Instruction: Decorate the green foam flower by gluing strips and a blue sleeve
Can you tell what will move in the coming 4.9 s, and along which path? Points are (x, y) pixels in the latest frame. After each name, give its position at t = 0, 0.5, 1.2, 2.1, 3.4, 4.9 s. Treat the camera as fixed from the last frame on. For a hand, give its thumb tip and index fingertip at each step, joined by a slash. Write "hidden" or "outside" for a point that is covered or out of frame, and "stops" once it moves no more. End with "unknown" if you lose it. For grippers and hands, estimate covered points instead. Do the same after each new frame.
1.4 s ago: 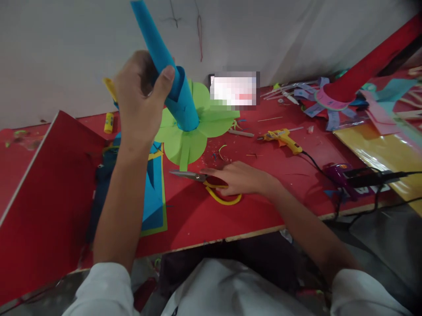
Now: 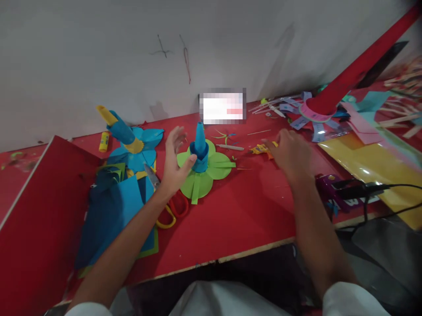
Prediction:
yellow hot glue gun: (265, 147) (269, 145) (246, 141) (222, 145) (212, 150) (258, 156)
left hand: (196, 158)/(183, 131) (206, 172)/(188, 140) (207, 171)/(195, 143) (207, 171)/(197, 146) (205, 169)/(197, 146) (200, 163)/(194, 147)
right hand: (264, 140)/(274, 143) (268, 150)/(276, 145) (241, 147)/(250, 145) (228, 149)/(229, 138) (225, 149)/(216, 137) (254, 152)/(259, 145)

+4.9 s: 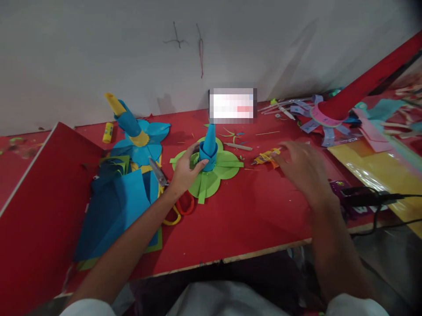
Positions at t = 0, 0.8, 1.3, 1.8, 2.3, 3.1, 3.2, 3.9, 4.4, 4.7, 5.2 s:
right hand: (265, 152)/(270, 145) (210, 165)/(209, 143) (207, 161)/(209, 142) (209, 162)/(208, 145) (212, 158)/(211, 143) (213, 156)/(211, 148) (213, 156)/(211, 148) (217, 152)/(213, 144) (218, 152)/(211, 144) (221, 151)/(215, 145) (275, 159)/(288, 159)

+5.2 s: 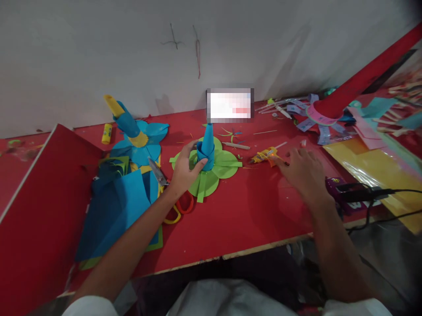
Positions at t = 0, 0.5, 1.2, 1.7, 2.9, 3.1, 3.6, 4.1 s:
yellow hot glue gun: (267, 155) (267, 155) (268, 156) (276, 149) (231, 138) (230, 138) (232, 138) (226, 141)
left hand: (207, 159)/(199, 143) (218, 122)/(207, 129) (206, 127)/(208, 115) (203, 130)/(206, 123) (206, 133)/(209, 124) stops
right hand: (272, 158)/(285, 157) (264, 164)/(277, 159) (267, 164)/(278, 159) (268, 157)/(280, 156) (241, 144)/(238, 137) (245, 143)/(238, 136) (233, 145)/(240, 134) (239, 145)/(236, 135)

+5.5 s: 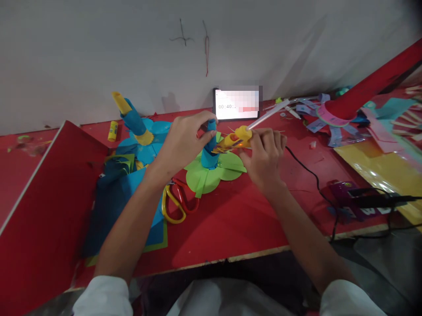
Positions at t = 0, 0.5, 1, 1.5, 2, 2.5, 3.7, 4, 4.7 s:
yellow hot glue gun: (235, 139) (258, 135) (264, 150) (269, 151) stops
left hand: (214, 132)/(219, 124) (213, 132)/(217, 122) (194, 138)/(194, 121) (214, 159)/(206, 141) (211, 156)/(205, 145) (205, 151)/(201, 145) (204, 152)/(201, 152) (204, 152)/(201, 153) (206, 156)/(203, 146)
right hand: (241, 145)/(243, 132) (250, 147)/(264, 141) (260, 144)/(269, 147) (213, 159)/(213, 143) (213, 157)/(213, 146) (219, 154)/(219, 138) (217, 153)/(217, 150) (217, 153)/(217, 150) (219, 153)/(218, 143)

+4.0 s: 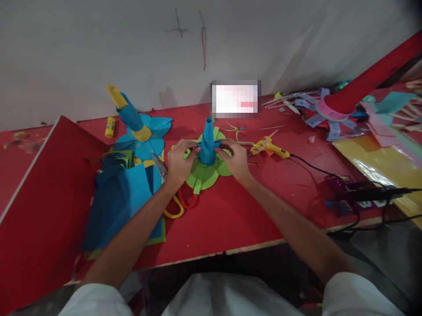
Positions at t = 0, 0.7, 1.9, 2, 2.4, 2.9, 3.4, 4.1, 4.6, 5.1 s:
left hand: (201, 147)/(199, 148) (203, 151)/(200, 140) (207, 155)/(202, 149) (207, 155)/(201, 150) (208, 156)/(201, 149) (206, 153)/(201, 145) (201, 148)/(199, 140) (189, 145)/(194, 144) (190, 152)/(198, 144) (196, 149)/(200, 141)
right hand: (215, 148)/(215, 145) (216, 147)/(216, 138) (214, 153)/(215, 153) (213, 153)/(215, 153) (214, 153)/(216, 152) (210, 155)/(211, 136) (210, 154)/(211, 140) (220, 146)/(219, 142) (213, 152)/(212, 145) (214, 154)/(211, 141)

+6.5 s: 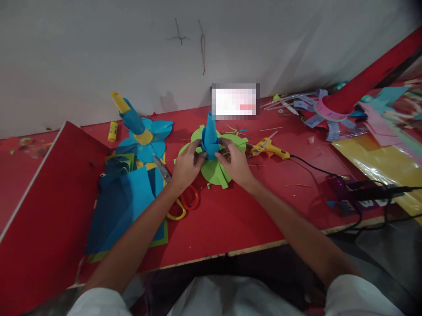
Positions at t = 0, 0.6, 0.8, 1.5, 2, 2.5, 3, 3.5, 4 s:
yellow hot glue gun: (266, 147) (266, 147) (266, 147) (262, 146) (264, 145) (252, 136) (238, 143) (234, 146) (233, 147)
left hand: (205, 153)/(203, 141) (205, 151)/(203, 151) (206, 153)/(204, 155) (209, 160)/(200, 137) (208, 159)/(201, 140) (209, 159)/(204, 144) (210, 158)/(204, 149) stops
right hand: (214, 153)/(215, 141) (215, 155)/(215, 143) (219, 152)/(215, 141) (259, 138)/(263, 138) (265, 152)/(272, 145) (243, 145)/(255, 141) (234, 149)/(244, 143) (236, 149)/(239, 147) (239, 149)/(238, 147)

